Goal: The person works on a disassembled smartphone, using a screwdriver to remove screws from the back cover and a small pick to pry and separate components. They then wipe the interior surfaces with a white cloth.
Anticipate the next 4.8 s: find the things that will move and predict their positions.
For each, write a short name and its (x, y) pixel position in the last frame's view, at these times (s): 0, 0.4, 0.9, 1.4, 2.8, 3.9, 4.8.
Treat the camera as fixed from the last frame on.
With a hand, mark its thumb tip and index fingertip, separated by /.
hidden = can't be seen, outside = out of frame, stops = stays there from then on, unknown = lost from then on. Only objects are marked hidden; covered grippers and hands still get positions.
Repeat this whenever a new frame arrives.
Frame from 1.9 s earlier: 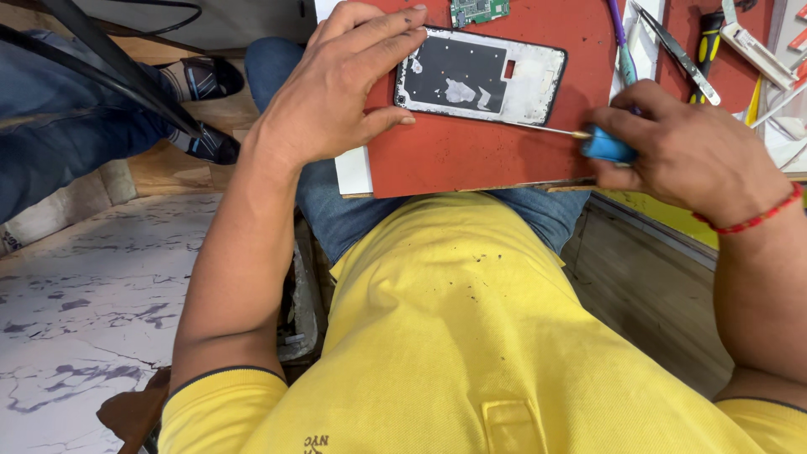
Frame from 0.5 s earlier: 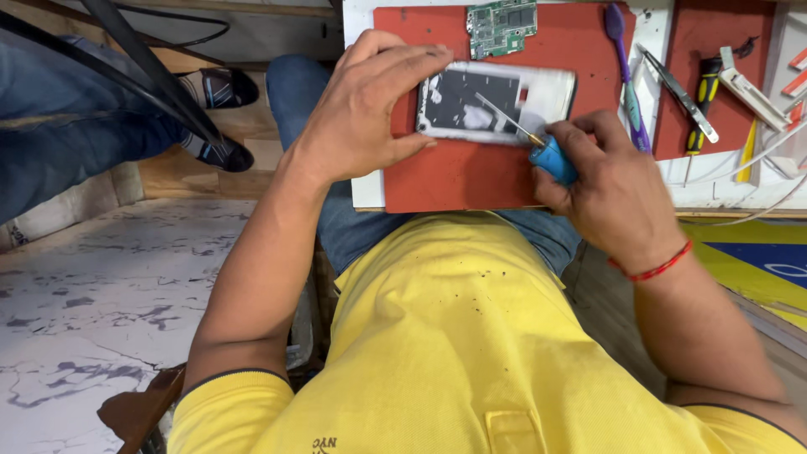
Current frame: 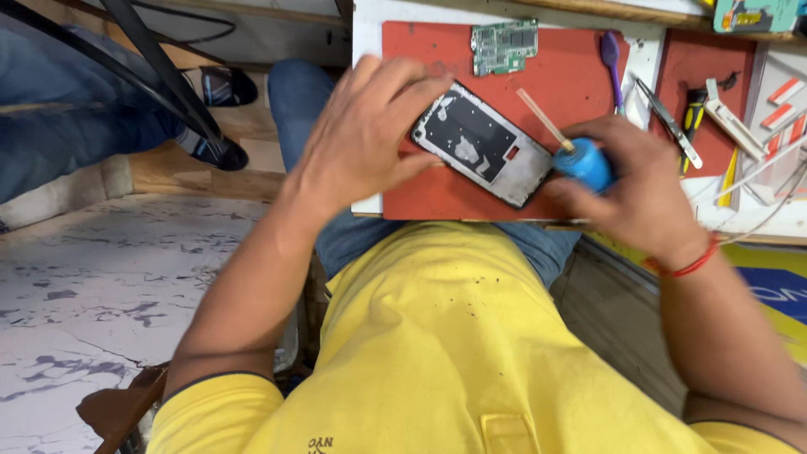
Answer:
smartphone frame: (483, 144) (481, 144) (482, 123) (449, 126) (481, 121) (470, 113) (469, 116)
blue electric screwdriver tool: (585, 165) (549, 145) (592, 159) (635, 152) (647, 150) (593, 179) (544, 190)
left hand: (430, 157)/(441, 85) (467, 197)/(435, 153) (446, 145)/(451, 93) (438, 109)/(473, 85) (428, 145)/(459, 85) (416, 150)/(437, 74) (425, 158)/(443, 80)
right hand: (551, 180)/(566, 139) (524, 162)/(541, 119) (582, 174)/(576, 129) (634, 162)/(634, 129) (645, 163)/(638, 117) (586, 200)/(582, 156) (542, 211)/(538, 161)

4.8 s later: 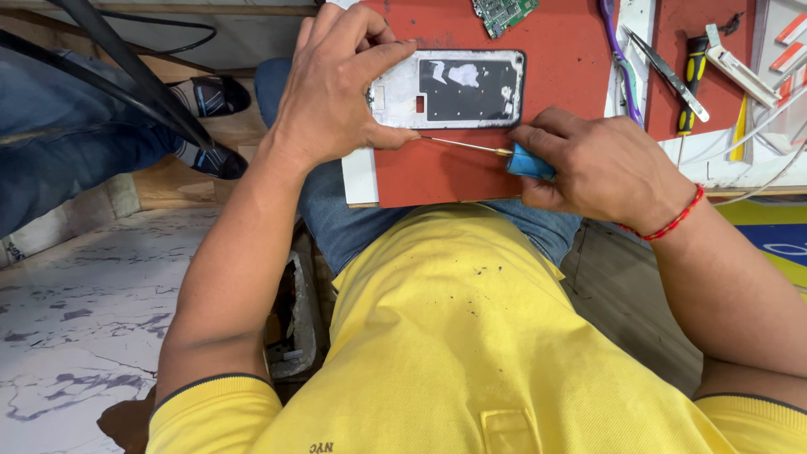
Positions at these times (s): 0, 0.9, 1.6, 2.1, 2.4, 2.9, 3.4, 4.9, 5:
smartphone frame: (445, 90) (456, 92) (455, 94) (456, 96) (459, 95) (456, 94) (457, 93) (467, 90) (464, 95)
blue electric screwdriver tool: (532, 161) (541, 145) (505, 147) (555, 159) (500, 167) (530, 174) (540, 199) (546, 150) (551, 157)
left hand: (405, 139)/(412, 52) (387, 150)/(384, 49) (387, 152)/(383, 55) (384, 157)/(382, 59) (387, 156)/(385, 58) (389, 164)/(389, 56) (409, 142)/(406, 63) (411, 136)/(417, 64) (413, 143)/(416, 68)
right hand: (532, 184)/(524, 131) (543, 173)/(536, 119) (504, 171)/(497, 117) (546, 174)/(541, 129) (497, 177)/(494, 136) (523, 190)/(524, 145) (535, 209)/(544, 171) (544, 175)/(540, 124) (544, 177)/(536, 130)

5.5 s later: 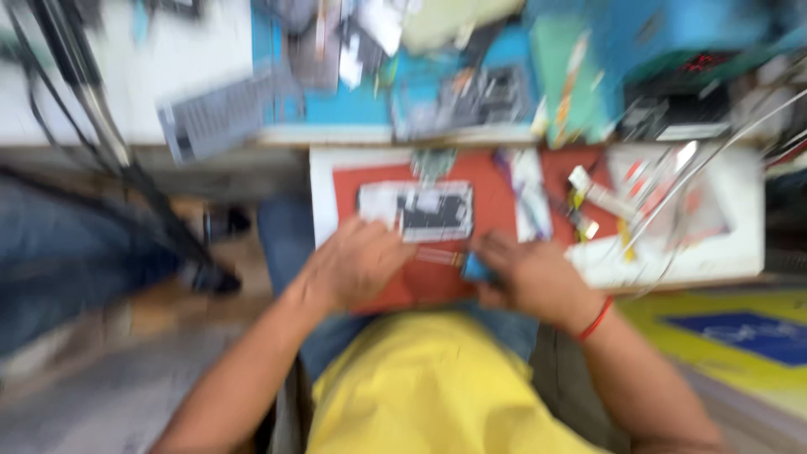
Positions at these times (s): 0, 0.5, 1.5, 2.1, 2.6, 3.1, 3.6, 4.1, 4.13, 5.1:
smartphone frame: (415, 211) (415, 211) (413, 238) (425, 169) (390, 178) (374, 183) stops
blue electric screwdriver tool: (479, 267) (489, 311) (528, 264) (506, 261) (504, 269) (495, 270) (487, 280) (475, 293) (476, 291) (465, 298)
left hand: (397, 261)/(406, 252) (319, 283)/(317, 282) (404, 262)/(394, 220) (413, 206)/(405, 194) (383, 189)/(417, 173) (335, 198)/(408, 182) (333, 195)/(403, 181) (336, 195)/(407, 182) (335, 196)/(406, 182) (322, 197)/(399, 181)
right hand: (484, 290)/(477, 247) (495, 317)/(480, 286) (531, 267)/(528, 236) (500, 269)/(499, 234) (496, 272)/(495, 239) (484, 277)/(491, 246) (475, 286)/(483, 255) (466, 298)/(470, 265) (467, 296)/(472, 264) (458, 307)/(459, 272)

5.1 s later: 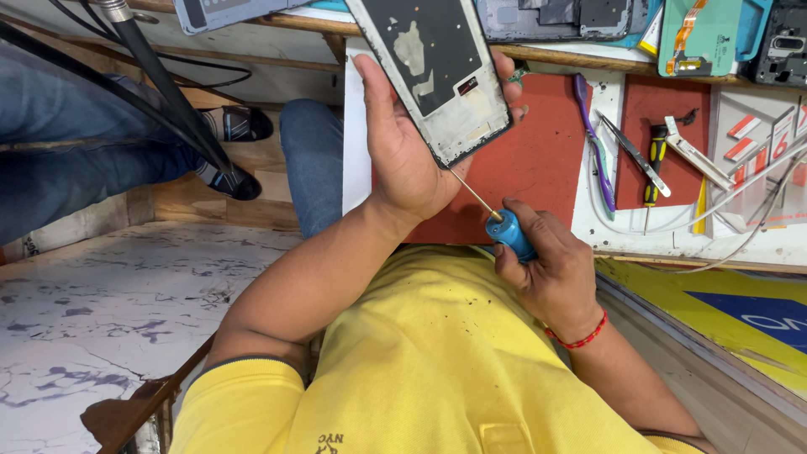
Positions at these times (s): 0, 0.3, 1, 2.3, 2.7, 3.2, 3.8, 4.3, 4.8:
smartphone frame: (432, 66) (434, 66) (436, 68) (434, 64) (435, 58) (463, 72) (500, 102) (491, 121) (464, 121)
blue electric screwdriver tool: (509, 235) (517, 232) (544, 224) (514, 241) (513, 242) (501, 241) (515, 235) (523, 247) (660, 205)
left hand: (355, 63)/(472, 56) (352, 62)/(471, 52) (369, 66)/(470, 58) (366, 66)/(481, 59) (368, 61)/(481, 35) (399, 79)/(511, 65) (460, 120)/(530, 79) (486, 160)/(503, 71) (434, 152)/(489, 109)
right hand: (498, 243)/(509, 202) (505, 243)/(511, 205) (525, 229)/(541, 193) (504, 251)/(508, 212) (500, 248)/(499, 213) (494, 241)/(486, 213) (509, 228)/(494, 201) (517, 247)/(500, 219) (634, 221)/(661, 188)

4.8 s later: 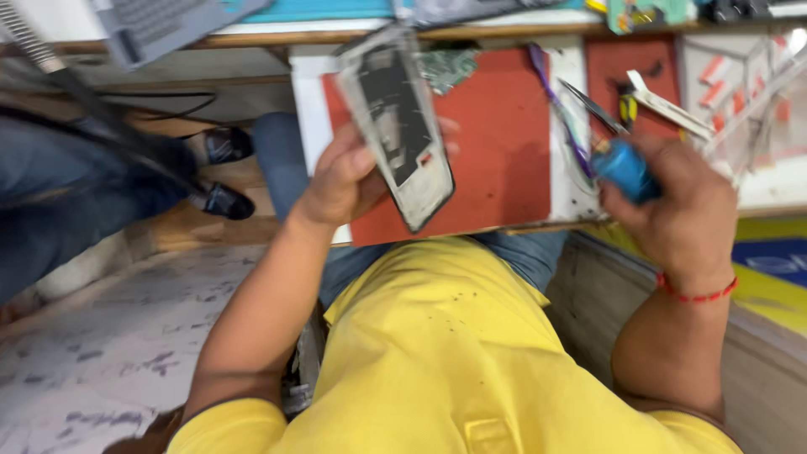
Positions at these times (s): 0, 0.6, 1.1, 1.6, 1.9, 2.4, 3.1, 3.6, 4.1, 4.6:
smartphone frame: (397, 126) (450, 141) (425, 144) (438, 150) (442, 146) (444, 145) (444, 144) (442, 135) (444, 137) (439, 143)
blue electric screwdriver tool: (627, 170) (652, 184) stops
metal tweezers: (596, 110) (591, 100) (629, 166) (563, 186) (539, 206) (535, 205) (532, 199) (527, 172) (536, 174) (523, 156)
left hand: (369, 165)/(424, 108) (462, 196)/(412, 87) (414, 198)/(384, 117) (440, 193)/(418, 122) (443, 187)/(426, 119) stops
right hand: (604, 191)/(625, 152) (610, 134)/(613, 117) (617, 160)/(618, 153) (540, 165)/(544, 168) (518, 183)/(523, 181) (511, 180)/(521, 183) (507, 168)/(519, 173) (496, 147)/(507, 150) (506, 144)/(517, 149) (494, 125)/(507, 129)

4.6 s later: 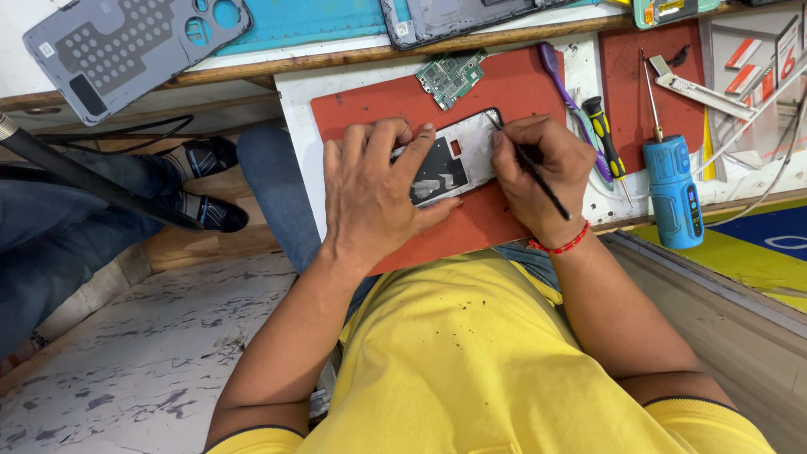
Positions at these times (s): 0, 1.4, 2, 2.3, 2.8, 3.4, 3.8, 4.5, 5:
smartphone frame: (441, 160) (446, 161) (431, 174) (406, 175) (388, 161) (391, 162) (394, 164) (394, 166) (378, 179)
metal tweezers: (533, 173) (561, 184) (572, 152) (564, 206) (525, 222) (523, 227) (518, 226) (520, 226) (432, 214)
left hand: (453, 205)/(431, 133) (451, 207)/(430, 136) (437, 217)/(430, 142) (384, 215)/(423, 155) (443, 241)/(421, 197) (446, 239)/(425, 198) (444, 238)/(426, 198) (449, 243)/(427, 197) (340, 193)/(313, 163)
right hand: (499, 136)/(514, 141) (516, 134)/(529, 144) (524, 130)/(534, 134) (519, 179)/(526, 178) (490, 195)/(498, 197) (490, 195)/(500, 197) (482, 194)/(489, 193) (481, 188)/(488, 192) (407, 233)/(406, 175)

